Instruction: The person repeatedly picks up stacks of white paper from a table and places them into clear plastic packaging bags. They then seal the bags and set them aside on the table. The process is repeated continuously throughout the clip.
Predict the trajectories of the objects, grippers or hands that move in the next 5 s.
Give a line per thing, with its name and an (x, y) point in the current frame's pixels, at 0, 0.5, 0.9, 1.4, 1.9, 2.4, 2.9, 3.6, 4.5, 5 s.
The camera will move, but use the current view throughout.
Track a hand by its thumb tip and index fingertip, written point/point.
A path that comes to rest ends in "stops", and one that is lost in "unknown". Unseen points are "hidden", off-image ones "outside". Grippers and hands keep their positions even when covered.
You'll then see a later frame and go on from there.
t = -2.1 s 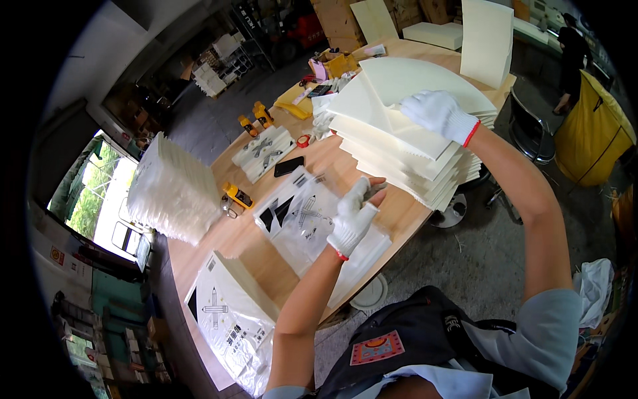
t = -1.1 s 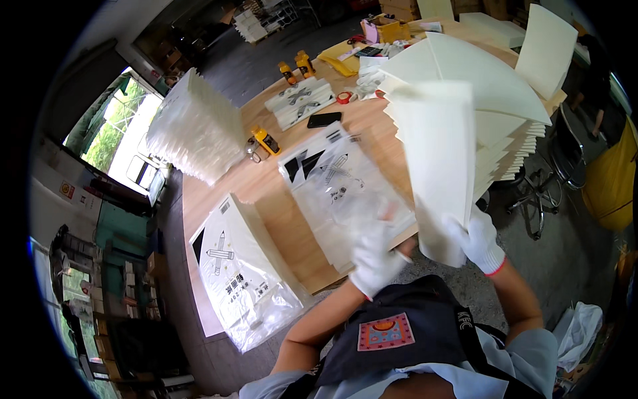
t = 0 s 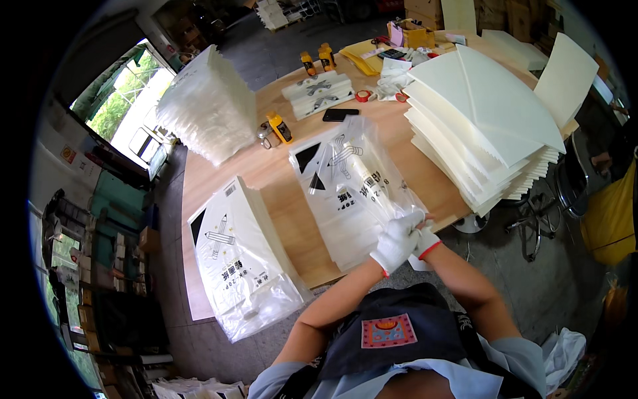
stack of white paper sheets: (379, 192) (372, 239) (363, 242) (365, 215) (357, 215) (218, 250) (230, 242) stops
clear printed plastic bag: (364, 180) (351, 198) (355, 228) (366, 225) (359, 227) (215, 266) (237, 257) stops
clear printed plastic bag: hidden hidden (329, 154) (329, 154) (329, 154) (329, 154) (329, 154) (360, 190) (396, 194) (408, 213)
left hand: (417, 222)/(425, 216) (362, 244)/(359, 238) (332, 286)/(331, 291) (346, 303)/(344, 301) (337, 268)/(337, 270) (206, 318)/(208, 316) (365, 264)/(361, 261) (357, 201)/(356, 202) (371, 204)/(370, 189) (416, 178)/(421, 166)
right hand: (395, 221)/(399, 216) (408, 214)/(411, 203) (419, 257)/(427, 258) (431, 271)/(438, 271) (408, 252)/(401, 255) (269, 273)/(273, 276) (383, 289)/(380, 286) (373, 209)/(374, 211) (425, 209)/(414, 198) (553, 151)/(547, 131)

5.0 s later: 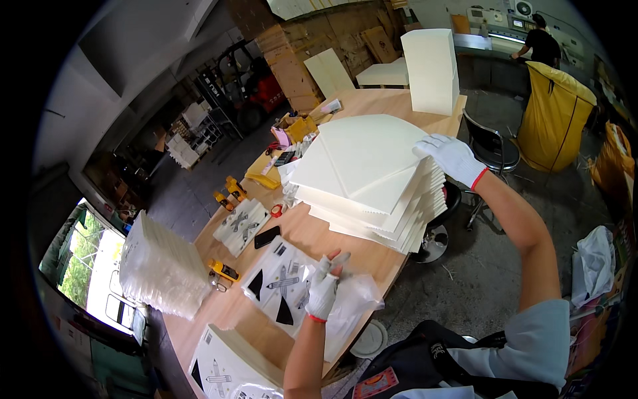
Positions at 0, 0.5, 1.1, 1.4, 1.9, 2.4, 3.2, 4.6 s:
stack of white paper sheets: (371, 155) (385, 214) (362, 230) (357, 263) (349, 306) (336, 319) (342, 326) (232, 378)
clear printed plastic bag: (324, 304) (330, 305) (318, 301) (313, 309) (283, 305) (296, 314) (335, 331) (242, 387)
left hand: (336, 265)/(337, 252) (331, 236)/(344, 233) (376, 300)/(353, 264) (281, 295)/(283, 276) (356, 339)/(359, 328) (339, 334)/(336, 326) (365, 385)/(361, 387) outside
right hand: (437, 156)/(421, 146) (466, 245)/(454, 227) (368, 283)/(368, 263) (395, 288)/(395, 281) (363, 306)/(362, 307) (351, 313)/(342, 301) (415, 341)/(413, 337) (334, 385)/(332, 384)

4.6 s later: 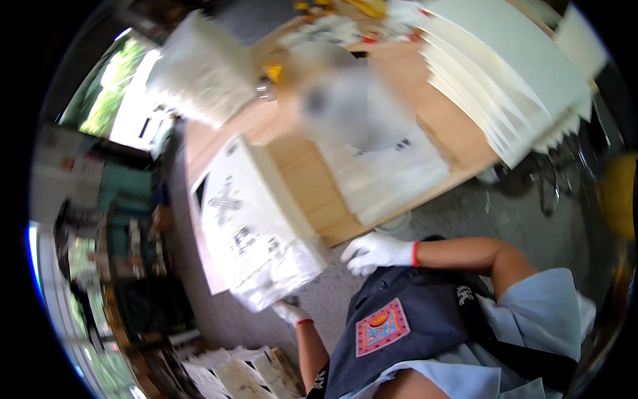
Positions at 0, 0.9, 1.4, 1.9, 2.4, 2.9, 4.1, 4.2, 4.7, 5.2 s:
black round stool with chrome base: hidden (475, 342) (482, 316) (487, 307) hidden hidden hidden hidden hidden hidden
left hand: (276, 298)/(275, 294) (356, 260)/(358, 257) (356, 262)/(360, 260) (371, 266)/(373, 267) (383, 266)/(377, 261) (343, 252)/(337, 248) (380, 277)/(378, 265) (375, 278)/(373, 266) (352, 266)/(353, 264) (398, 260)/(400, 264)
right hand: (354, 261)/(349, 257) (446, 301)/(450, 293) (430, 278)/(431, 275) (443, 264)/(445, 262) (458, 237)/(454, 235) (440, 242)/(440, 240) (468, 264)/(470, 259) (467, 247)/(466, 247) unknown

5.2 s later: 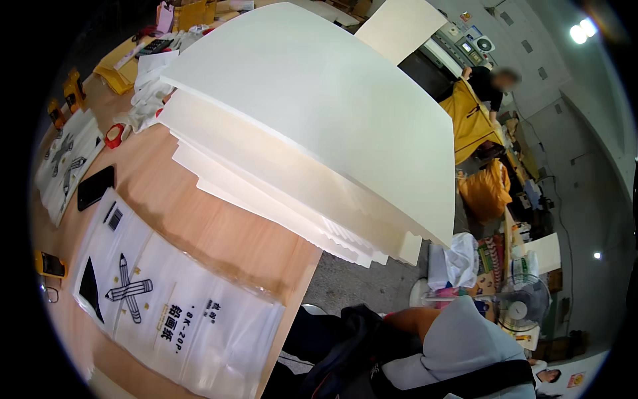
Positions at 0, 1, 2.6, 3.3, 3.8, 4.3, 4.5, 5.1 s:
stack of white paper sheets: (324, 105) (324, 105) (324, 105) (324, 105) (324, 105) (324, 105) (324, 105) (333, 82)
clear printed plastic bag: (174, 309) (174, 309) (174, 309) (182, 317) (183, 324) (205, 376) (201, 367) outside
left hand: (278, 357)/(282, 357) outside (203, 362)/(182, 360) (227, 332)/(218, 330) (198, 340)/(196, 336) (222, 351)/(214, 338) (246, 376)/(238, 363) (320, 357)/(289, 337)

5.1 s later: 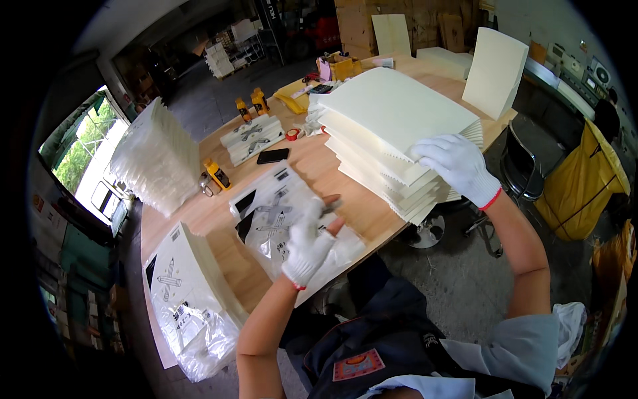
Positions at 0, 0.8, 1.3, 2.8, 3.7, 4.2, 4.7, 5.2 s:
stack of white paper sheets: (399, 108) (363, 193) (377, 234) (317, 272) (318, 288) (310, 260) (189, 285) (175, 291)
clear printed plastic bag: (287, 231) (267, 227) (284, 235) (285, 253) (320, 294) (315, 272) (197, 300) (183, 308)
left hand: (341, 223)/(333, 199) (307, 222)/(316, 212) (314, 268)/(296, 239) (337, 288)/(338, 278) (343, 368)/(339, 363) (297, 331)/(301, 333) (183, 352)/(188, 352) (277, 339)/(278, 340)
right hand: (430, 160)/(423, 146) (426, 191)/(410, 173) (415, 278)/(415, 266) (348, 242)/(346, 231) (398, 335)/(396, 332) (389, 268)/(388, 265) (265, 298)/(267, 309) (303, 356)/(307, 356)

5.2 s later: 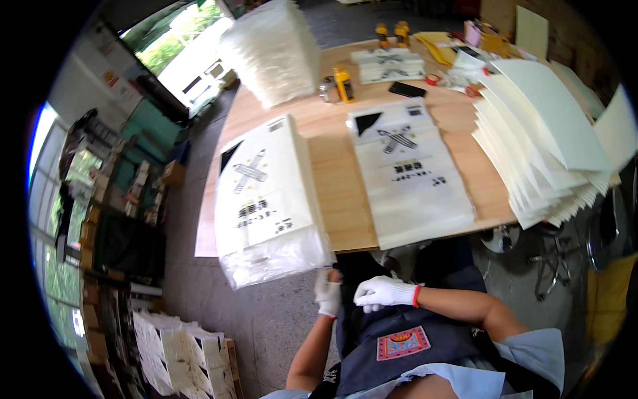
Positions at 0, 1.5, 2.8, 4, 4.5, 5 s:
stack of white paper sheets: (553, 112) (553, 112) (541, 160) (442, 215) (438, 230) (420, 223)
clear printed plastic bag: (409, 170) (414, 175) (428, 161) (414, 189) (427, 183) (410, 203)
left hand: (335, 271)/(334, 273) (420, 170)/(422, 166) (499, 170)/(506, 167) (395, 160)/(399, 134) (451, 278)/(456, 276) (435, 266)/(434, 267)
right hand: (358, 302)/(360, 303) (415, 199)/(412, 195) (556, 233)/(565, 212) (490, 267)/(495, 255) (454, 240)/(446, 234) (449, 268)/(457, 250)

